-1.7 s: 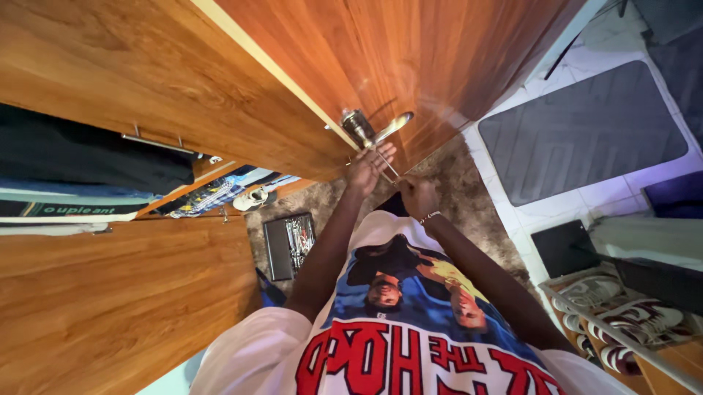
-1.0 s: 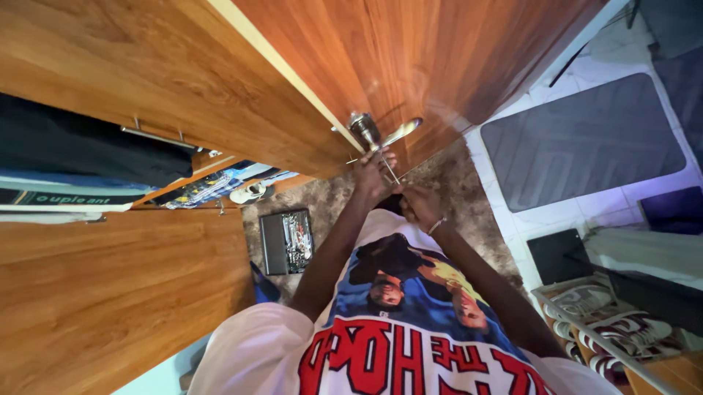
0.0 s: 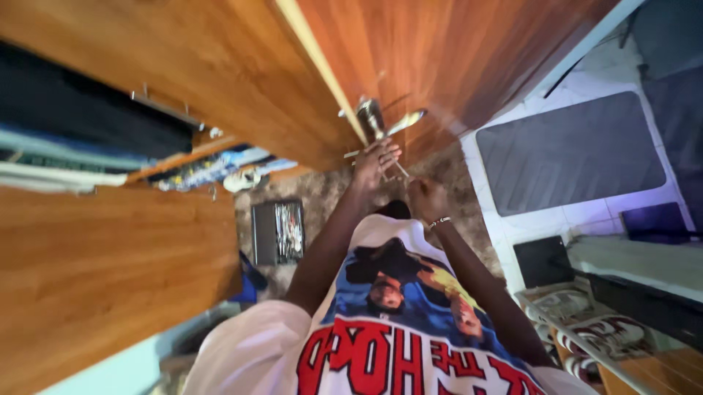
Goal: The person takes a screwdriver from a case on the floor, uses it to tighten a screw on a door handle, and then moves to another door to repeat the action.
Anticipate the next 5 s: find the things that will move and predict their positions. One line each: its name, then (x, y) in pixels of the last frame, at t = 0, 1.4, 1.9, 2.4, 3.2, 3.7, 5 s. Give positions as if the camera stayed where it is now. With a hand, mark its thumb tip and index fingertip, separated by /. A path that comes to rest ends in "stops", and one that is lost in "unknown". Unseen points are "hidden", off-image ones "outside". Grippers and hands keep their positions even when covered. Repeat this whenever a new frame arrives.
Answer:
long screwdriver: (404, 173) (401, 162) (397, 159) (390, 157) (394, 155) (396, 165) (422, 209)
left hand: (382, 143)/(389, 140) (372, 123)/(380, 113) (371, 123)/(381, 111) (371, 123)/(381, 115) (372, 117)/(379, 108) (374, 116)/(383, 107) (371, 132)/(354, 116)
right hand: (412, 184)/(408, 185) (414, 174)/(404, 174) (402, 176)/(407, 176) (396, 177)/(398, 164) (403, 170)/(404, 165) (399, 175)/(401, 173) (416, 230)/(413, 235)

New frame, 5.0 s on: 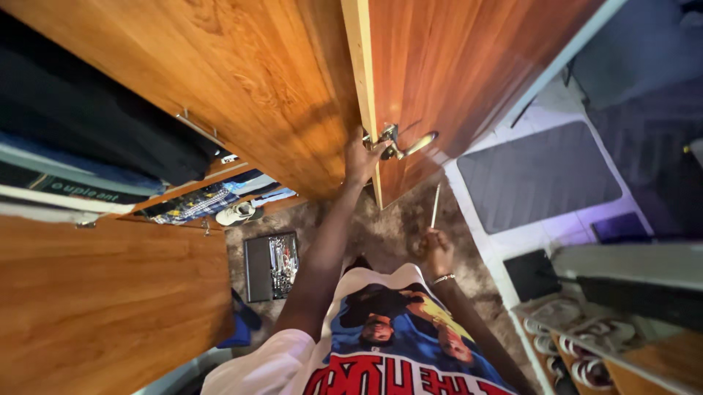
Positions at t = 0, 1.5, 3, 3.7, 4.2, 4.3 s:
long screwdriver: (434, 213) (542, 242) (477, 289) (483, 289) (492, 284) (492, 284)
reddish wooden door with lever handle: (456, 71) (533, 159) (535, 189) (542, 191) stops
left hand: (389, 142)/(372, 129) (467, 171)/(465, 184) (501, 247)/(508, 257) (506, 246)/(515, 257) stops
right hand: (430, 232)/(428, 238) (518, 237)/(509, 242) (465, 304)/(468, 301) (472, 301)/(481, 302) (480, 302)/(491, 299) (479, 300)/(490, 297)

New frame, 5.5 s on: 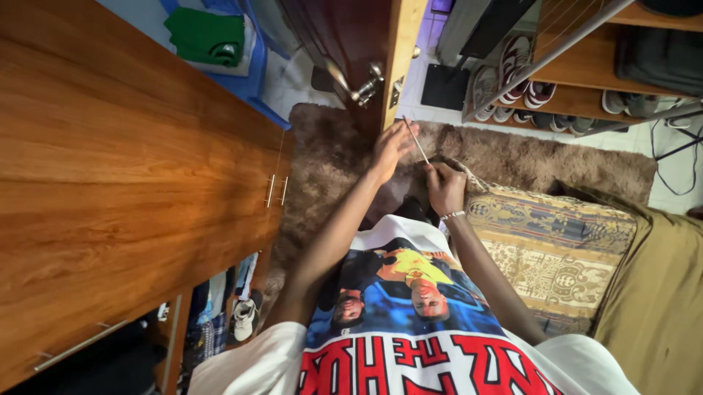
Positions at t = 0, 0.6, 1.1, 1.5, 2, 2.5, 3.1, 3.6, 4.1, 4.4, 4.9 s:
long screwdriver: (422, 151) (424, 141) (426, 140) (425, 139) (420, 145) (417, 142) (423, 139) (419, 141) (421, 136) (422, 133) (411, 155)
reddish wooden door with lever handle: (362, 46) (362, 46) (362, 46) (362, 46) (362, 46) (362, 46) (362, 46) (362, 46) (362, 46) (362, 46) outside
left hand: (401, 128)/(409, 123) (394, 113)/(401, 106) (396, 113)/(402, 107) (392, 114)/(398, 108) (395, 119)/(402, 119) (398, 115)/(405, 112) (398, 112)/(407, 103) (400, 111)/(406, 104) (405, 113)/(409, 111) (403, 111)/(409, 108) (376, 87)/(377, 62)
right hand: (428, 166)/(428, 167) (431, 152)/(432, 150) (433, 150)/(433, 149) (431, 148)/(432, 148) (426, 155)/(425, 156) (425, 153)/(420, 161) (429, 152)/(432, 149) (428, 151)/(423, 156) (427, 145)/(428, 158) (430, 145)/(431, 162) (416, 166)/(418, 175)

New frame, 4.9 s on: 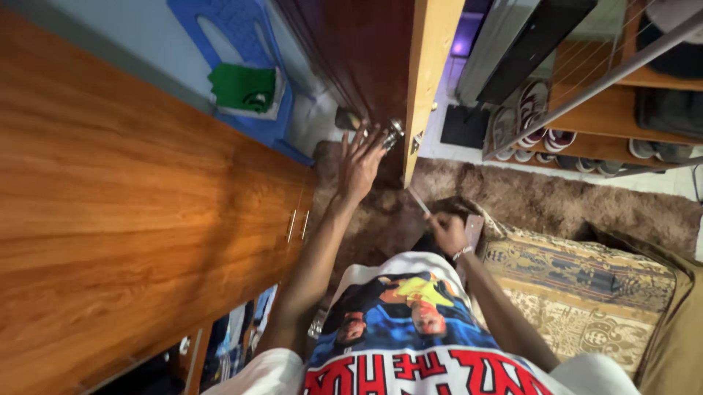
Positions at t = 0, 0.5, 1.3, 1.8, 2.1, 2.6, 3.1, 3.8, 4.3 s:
long screwdriver: (423, 206) (439, 192) (510, 118) (497, 112) (498, 101) (496, 91) (497, 106) (493, 94) (484, 123)
reddish wooden door with lever handle: (373, 66) (387, 17) outside outside outside outside outside outside outside
left hand: (386, 151)/(386, 130) (441, 104)/(441, 80) outside outside outside outside outside outside outside
right hand: (428, 217)/(430, 226) (439, 202)/(435, 216) (507, 132)/(506, 150) (493, 126)/(488, 139) (493, 113)/(486, 127) (492, 105)/(487, 119) (494, 118)/(489, 133) (489, 107)/(486, 117) (480, 134)/(477, 147)

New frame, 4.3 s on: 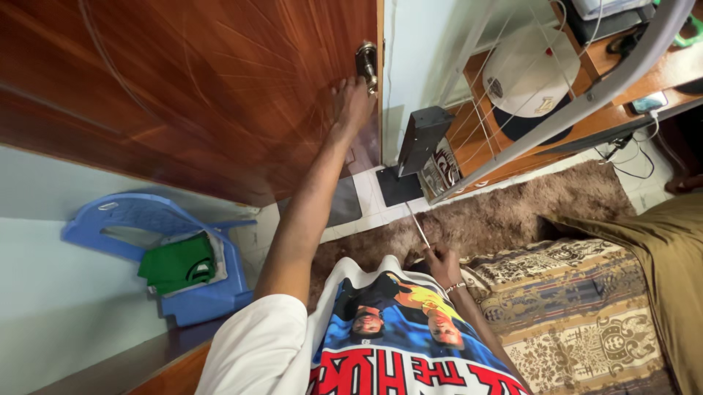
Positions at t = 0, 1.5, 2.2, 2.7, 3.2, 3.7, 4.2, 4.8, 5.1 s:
long screwdriver: (422, 234) (433, 225) (436, 223) (433, 226) (412, 210) (349, 154) (327, 61) (341, 154) (346, 192)
reddish wooden door with lever handle: (220, 88) (222, 72) (216, 75) (209, 69) (198, 28) outside outside outside (200, 55)
left hand: (376, 96)/(364, 83) (383, 84)/(368, 90) (383, 78)/(367, 87) (392, 41)/(378, 36) unknown
right hand: (425, 247)/(428, 257) (434, 237)/(435, 250) (436, 237)/(445, 252) (434, 241)/(436, 252) (416, 221)/(419, 230) (364, 155)/(374, 153) (322, 67)/(332, 57) (329, 65)/(340, 61) (362, 192)/(375, 195)

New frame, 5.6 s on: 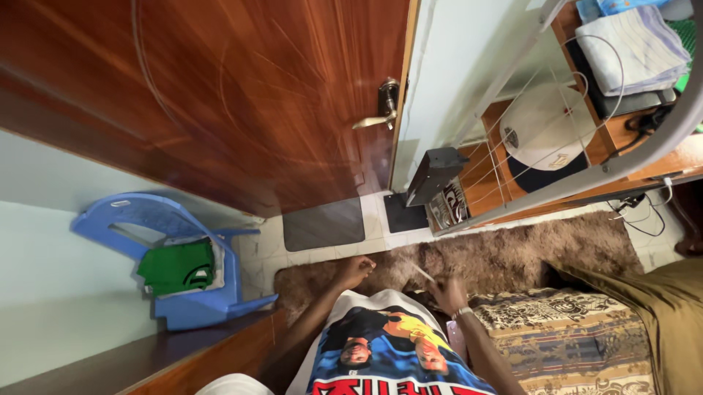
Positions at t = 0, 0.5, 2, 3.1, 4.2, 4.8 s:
long screwdriver: (427, 276) (395, 257) (445, 294) (439, 295) (479, 317) (461, 364)
reddish wooden door with lever handle: (242, 90) (242, 90) (231, 73) (239, 86) (280, 243) (115, 297)
left hand: (377, 264)/(375, 265) (380, 193)/(377, 181) (399, 115)/(385, 118) (403, 124)/(389, 133) (388, 343)/(355, 335) (431, 344)/(424, 331)
right hand: (427, 279)/(429, 281) (403, 259)/(411, 265) (448, 302)/(453, 310) (443, 305)/(448, 310) (485, 327)/(484, 367) (463, 381)/outside

